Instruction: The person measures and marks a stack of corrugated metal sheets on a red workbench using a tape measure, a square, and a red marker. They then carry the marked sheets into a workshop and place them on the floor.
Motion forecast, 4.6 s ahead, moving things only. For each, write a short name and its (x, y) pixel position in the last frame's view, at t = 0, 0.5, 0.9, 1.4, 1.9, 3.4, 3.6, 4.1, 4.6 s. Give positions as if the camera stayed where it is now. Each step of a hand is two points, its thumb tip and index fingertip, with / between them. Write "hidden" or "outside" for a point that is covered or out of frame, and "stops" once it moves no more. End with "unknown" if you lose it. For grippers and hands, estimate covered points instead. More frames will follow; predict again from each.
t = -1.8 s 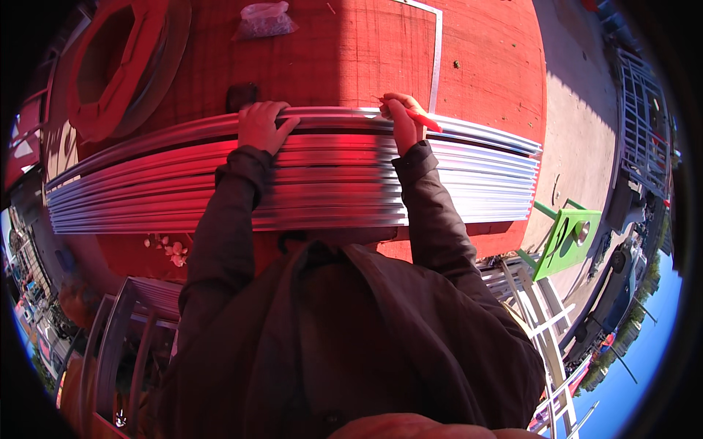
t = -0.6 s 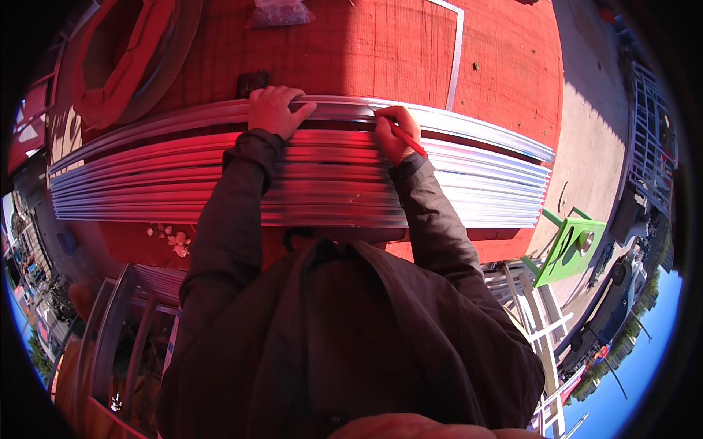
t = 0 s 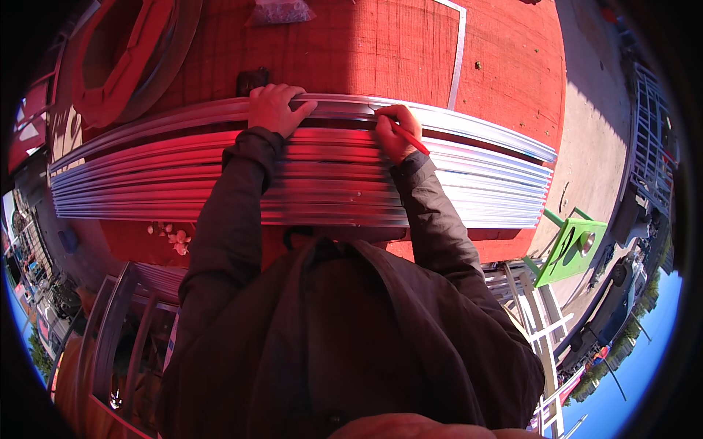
red marker: (408, 136) (411, 136) (411, 135) (415, 133) (382, 69) stops
right hand: (383, 117)/(381, 112) (386, 118)/(382, 113) (385, 118)/(382, 114) (388, 111)/(387, 105) (392, 80)/(403, 56) (395, 120)/(401, 118) (397, 120)/(402, 118) (397, 119)/(402, 118) (399, 69)/(397, 52)

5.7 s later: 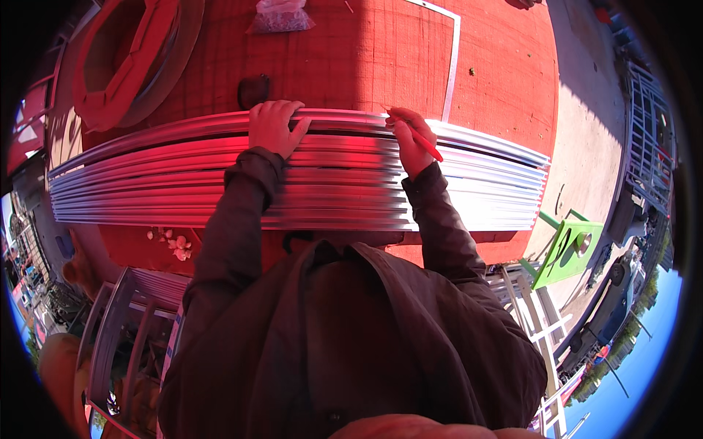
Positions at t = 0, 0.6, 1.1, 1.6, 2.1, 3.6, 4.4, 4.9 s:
red marker: (423, 140) (411, 147) (409, 163) (402, 164) (410, 162) (399, 184) (394, 201) (392, 197)
left hand: (307, 119)/(299, 104) (321, 139)/(310, 97) (320, 120)/(310, 93) (320, 115)/(310, 94) (322, 126)/(312, 93) (318, 130)/(304, 96) (318, 148)/(297, 111) (318, 148)/(298, 111)
right hand: (396, 123)/(392, 112) (386, 128)/(385, 120) (383, 143)/(380, 138) (379, 143)/(377, 137) (384, 145)/(382, 140) (377, 164)/(376, 159) (375, 180)/(372, 176) (375, 178)/(371, 174)

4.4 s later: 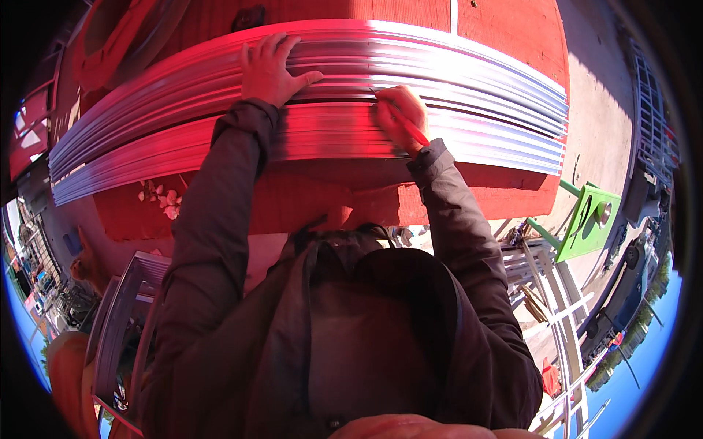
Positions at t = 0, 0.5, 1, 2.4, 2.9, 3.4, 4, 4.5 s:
red marker: (409, 125) (406, 122) (415, 119) (410, 146) (413, 159) (401, 160) (403, 159) (412, 158)
left hand: (319, 73)/(295, 37) (319, 73)/(296, 37) (319, 96)/(301, 51) (319, 92)/(302, 47) (311, 110)/(296, 62) (311, 107)/(297, 59) unknown
right hand: (385, 102)/(381, 96) (385, 102)/(380, 96) (389, 102)/(387, 96) (388, 121)/(385, 115) (388, 134)/(387, 129) (382, 137)/(380, 133) (379, 137)/(379, 132) (391, 132)/(390, 126)

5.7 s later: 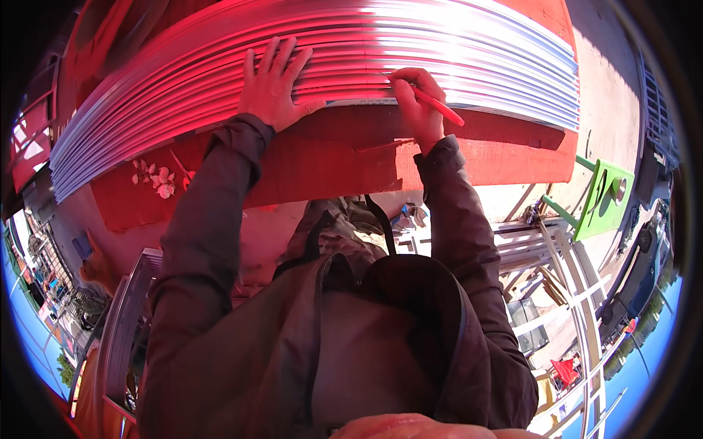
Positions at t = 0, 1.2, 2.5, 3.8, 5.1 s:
red marker: (435, 104) (415, 117) (415, 139) (400, 120) (349, 55)
stack of corrugated metal strips: (335, 46) (252, 64) stops
left hand: (321, 102)/(309, 49) (324, 97)/(313, 46) (322, 99)/(304, 46) (387, 150)/(374, 157) (303, 62)/(303, 61)
right hand: (397, 84)/(393, 79) (384, 97)/(381, 93) (383, 117)/(380, 109) (391, 121)/(397, 107) (330, 19)/(321, 36)

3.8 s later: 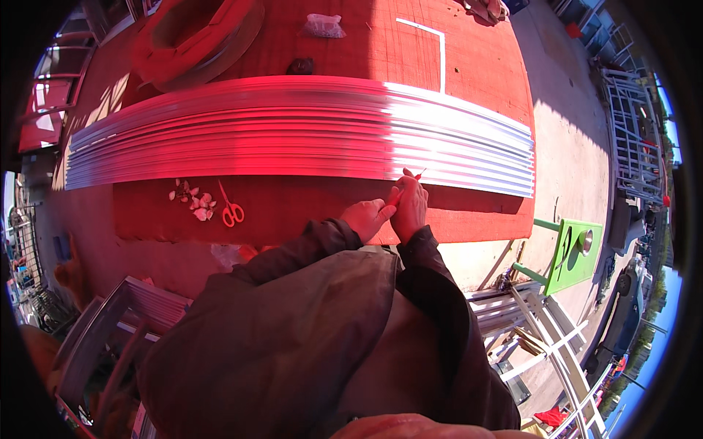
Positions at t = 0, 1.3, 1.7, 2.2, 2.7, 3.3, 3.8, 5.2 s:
red marker: (399, 191) (371, 137) (368, 131) (360, 66) (347, 57) stops
left hand: (394, 207)/(382, 213) (353, 141)/(350, 140) (338, 126)/(340, 146) (313, 119)/(301, 104) (261, 177)/(263, 181) (76, 252)/(231, 386) (137, 262)/(286, 354) (351, 197)/(340, 199)
right hand: (396, 189)/(402, 179) (371, 116)/(365, 126) (356, 115)/(351, 125) (365, 70)/(352, 73) (359, 180)/(356, 153) stops

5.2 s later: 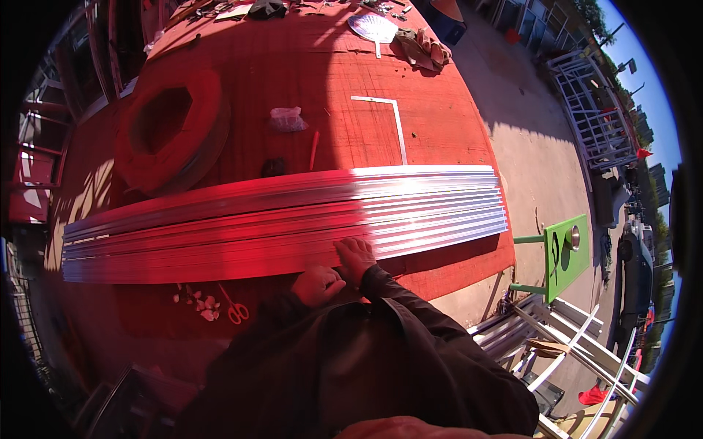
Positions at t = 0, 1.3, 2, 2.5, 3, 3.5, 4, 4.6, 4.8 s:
small bundle of corrugated metal strips: hidden (282, 265) (308, 263) (323, 279) (466, 237) (539, 211) (574, 162) (563, 112) (556, 90)
left hand: (341, 284)/(332, 288) (316, 293)/(309, 293) (253, 270)/(263, 271) (197, 278)/(202, 278) (347, 284)/(342, 257) (561, 226)/(569, 201) (592, 166)/(595, 154) (577, 109)/(578, 103) (569, 90)/(570, 84)
right hand: (343, 260)/(336, 243) (344, 262)/(338, 243) (351, 265)/(347, 255) (368, 291)/(366, 275) (498, 250)/(506, 241) (554, 231)/(561, 223) (524, 289)/(522, 291) (558, 186)/(555, 191) (553, 170)/(551, 176)

